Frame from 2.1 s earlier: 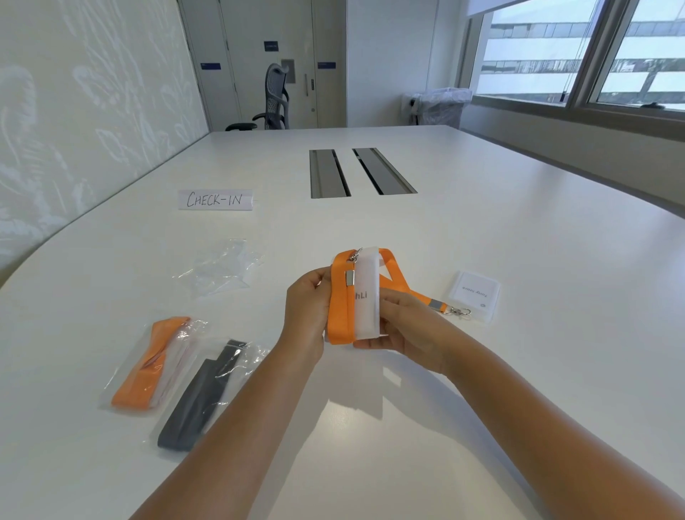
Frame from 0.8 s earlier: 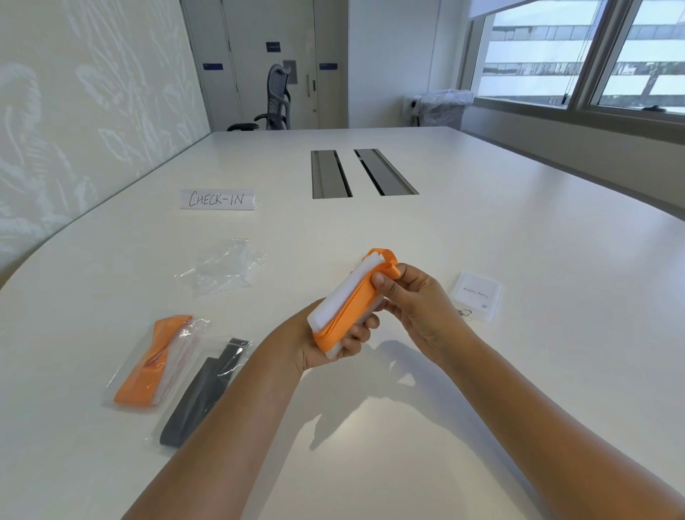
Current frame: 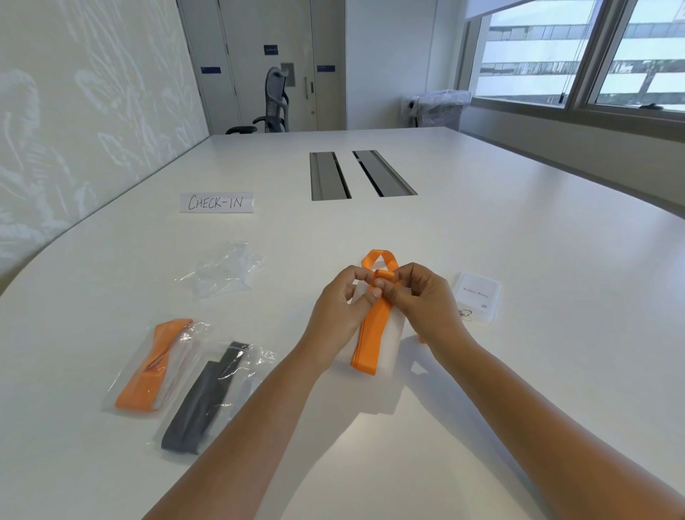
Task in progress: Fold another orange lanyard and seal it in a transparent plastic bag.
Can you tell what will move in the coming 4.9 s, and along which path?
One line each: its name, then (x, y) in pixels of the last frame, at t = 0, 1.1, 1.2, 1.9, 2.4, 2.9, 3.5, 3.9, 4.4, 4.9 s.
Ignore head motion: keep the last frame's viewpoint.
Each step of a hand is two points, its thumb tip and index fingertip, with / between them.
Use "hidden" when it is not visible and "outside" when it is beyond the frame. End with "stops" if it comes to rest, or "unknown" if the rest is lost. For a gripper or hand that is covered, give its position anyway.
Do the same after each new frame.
orange lanyard with badge holder: (375, 325) (362, 310) (361, 309) (377, 316) (373, 317) (363, 307) (364, 319) (371, 320) (378, 327) (381, 330)
left hand: (381, 283)/(378, 280) (337, 267)/(336, 273) (334, 267)/(334, 271) (357, 277)/(355, 278) (356, 282)/(346, 277) (350, 277)/(335, 274) (352, 277)/(345, 281) (354, 280)/(339, 272) (367, 283)/(349, 278) (344, 288)/(340, 289)
right hand: (376, 278)/(385, 285) (378, 285)/(364, 279) (375, 281)/(366, 278) (370, 287)/(376, 309) (373, 286)/(374, 302) (374, 293)/(364, 285) (369, 285)/(361, 283) (374, 282)/(372, 279) (371, 285)/(374, 286) (384, 294)/(384, 306)

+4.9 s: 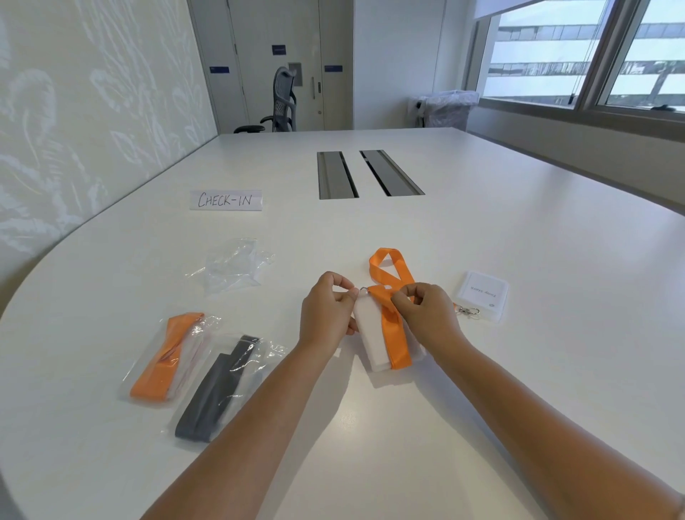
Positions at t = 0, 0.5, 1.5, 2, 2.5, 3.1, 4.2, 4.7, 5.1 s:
orange lanyard with badge holder: (389, 327) (392, 341) stops
transparent plastic bag: (234, 265) (234, 265) (237, 269) (233, 264) (278, 203) (398, 256) (361, 306) (365, 309) (359, 307)
left hand: (352, 285)/(349, 286) (384, 311)/(370, 275) (233, 286)/(228, 271) (196, 272)/(207, 267) (257, 207)/(265, 205) (385, 299)/(337, 234) (385, 328)/(352, 247) (394, 344)/(356, 251) (387, 331)/(349, 249)
right hand: (392, 291)/(392, 303) (385, 286)/(379, 274) (394, 276)/(377, 268) (434, 261)/(410, 265) (437, 256)/(414, 258) (409, 255)/(384, 272) (372, 297)/(339, 316) (373, 297)/(347, 337) (389, 279)/(363, 303)

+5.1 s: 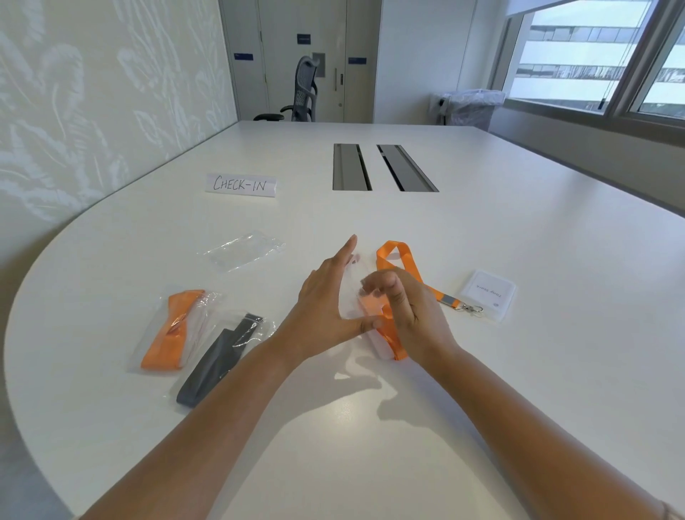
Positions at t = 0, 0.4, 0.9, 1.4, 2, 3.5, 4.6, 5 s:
orange lanyard with badge holder: (384, 325) (383, 315) (386, 314) (381, 310) (396, 283) (396, 324) (391, 333) (391, 329)
transparent plastic bag: (361, 287) (343, 280) (338, 278) (339, 281) (338, 285) (346, 326) (355, 328) (359, 326)
left hand: (389, 319)/(357, 236) (364, 297)/(333, 224) (358, 296)/(325, 224) (358, 301)/(329, 228) (356, 307)/(328, 234) (384, 356)/(373, 281) (390, 353)/(370, 276) (389, 362)/(376, 272)
right hand: (394, 266)/(367, 290) (359, 328)/(403, 288) (371, 348)/(399, 288) (368, 342)/(409, 271) (393, 313)/(416, 271) (397, 315)/(399, 312) (393, 322)/(414, 332) (392, 309)/(419, 325)

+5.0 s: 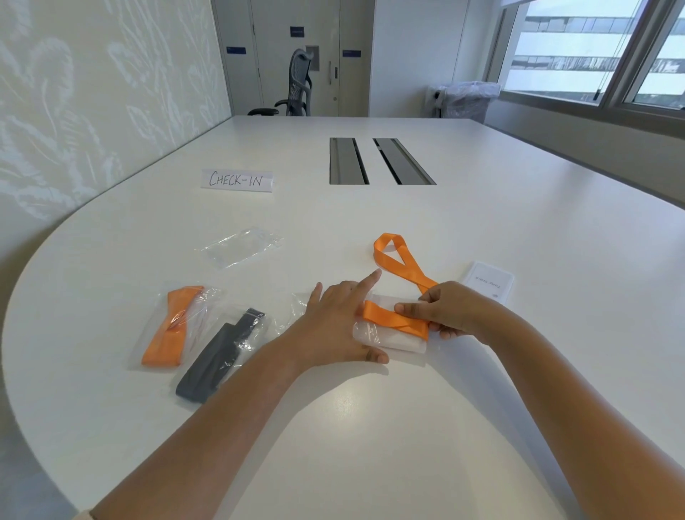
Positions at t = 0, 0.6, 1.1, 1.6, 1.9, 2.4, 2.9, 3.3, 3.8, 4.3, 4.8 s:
orange lanyard with badge holder: (391, 322) (387, 322) (386, 314) (383, 313) (378, 305) (376, 286) (378, 286) (373, 296) (353, 322) (355, 315) (371, 311)
transparent plastic bag: (359, 319) (358, 319) (359, 315) (359, 314) (363, 308) (366, 303) (367, 304) (363, 316) (353, 333) (354, 321) (369, 312)
left hand: (389, 355)/(375, 265) (387, 345)/(370, 261) (389, 340)/(369, 261) (395, 346)/(377, 264) (397, 345)/(386, 262) (358, 271)/(366, 258) (360, 284)/(373, 267) (358, 276)/(358, 274) (352, 268)/(352, 273) (344, 261)/(349, 262) (343, 250)/(343, 282)
right hand: (392, 302)/(419, 318) (381, 310)/(377, 311) (427, 292)/(432, 296) (390, 304)/(403, 321) (371, 297)/(382, 312) (385, 274)/(382, 262) (381, 282)/(384, 274) (395, 256)/(391, 244) (381, 271)/(367, 276) (378, 278)/(373, 280) (365, 261)/(371, 265)

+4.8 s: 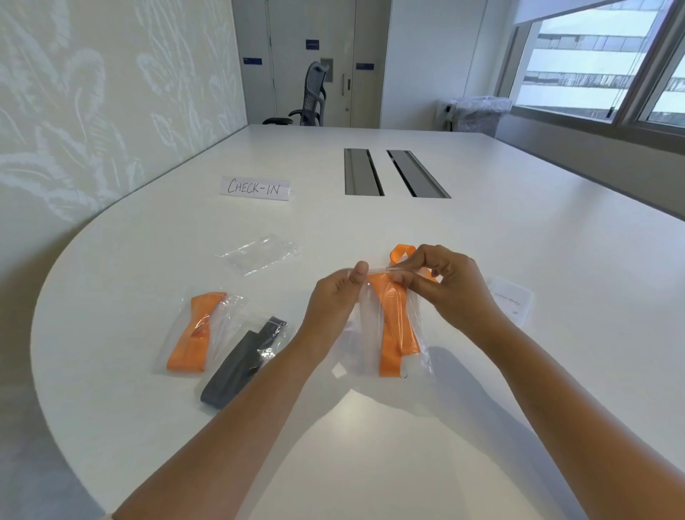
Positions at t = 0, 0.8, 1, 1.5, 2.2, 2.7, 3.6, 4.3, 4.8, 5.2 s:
orange lanyard with badge holder: (395, 324) (356, 332) (354, 334) (348, 327) (354, 316) (356, 323) (379, 316) (371, 318) (361, 316) (375, 311)
transparent plastic bag: (393, 325) (360, 332) (358, 334) (354, 328) (358, 317) (360, 321) (378, 311) (371, 315) (361, 313) (370, 310)
left hand: (369, 263)/(366, 294) (337, 255)/(362, 264) (337, 258)/(359, 266) (334, 255)/(354, 253) (343, 253)/(351, 248) (354, 256)/(361, 248) (390, 294)/(384, 290) (389, 270)/(382, 286) (365, 262)/(359, 280) (368, 258)/(367, 273)
right hand: (390, 275)/(396, 278) (359, 292)/(365, 291) (360, 297)/(363, 294) (376, 279)/(381, 266) (379, 287)/(369, 287) (373, 305)/(371, 305) (389, 273)/(398, 289) (378, 270)/(397, 284) (395, 254)/(382, 280) (395, 263)/(395, 278)

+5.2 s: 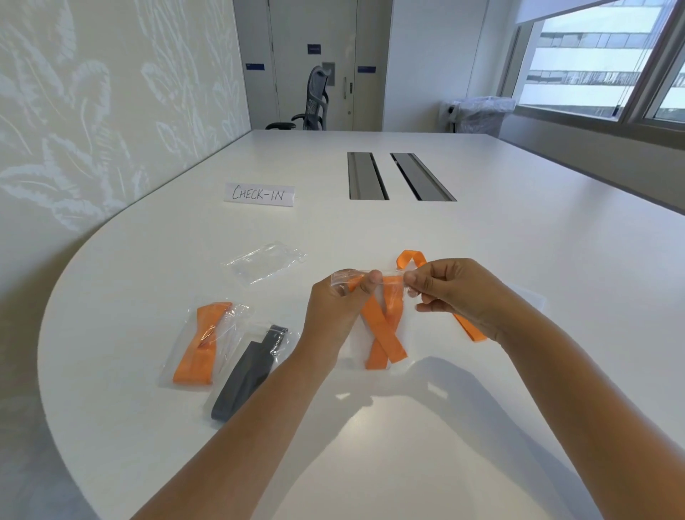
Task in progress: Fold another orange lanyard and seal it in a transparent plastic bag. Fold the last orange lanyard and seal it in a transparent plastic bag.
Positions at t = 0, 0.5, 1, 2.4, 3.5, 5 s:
orange lanyard with badge holder: (383, 322) (398, 316) (397, 333) (389, 348) (282, 338) (280, 346)
transparent plastic bag: (379, 321) (392, 318) (385, 334) (393, 357) (282, 347) (277, 353)
transparent plastic bag: (264, 262) (264, 262) (264, 262) (264, 262) (264, 262) (362, 275)
left hand: (376, 267)/(375, 283) (355, 268)/(358, 286) (363, 274)/(359, 294) (398, 338)/(358, 282) (300, 336)/(273, 292) (401, 303)/(390, 276)
right hand: (403, 273)/(404, 287) (415, 257)/(421, 281) (406, 262)/(398, 292) (377, 300)/(379, 317) (382, 297)/(374, 312) (409, 279)/(395, 288)

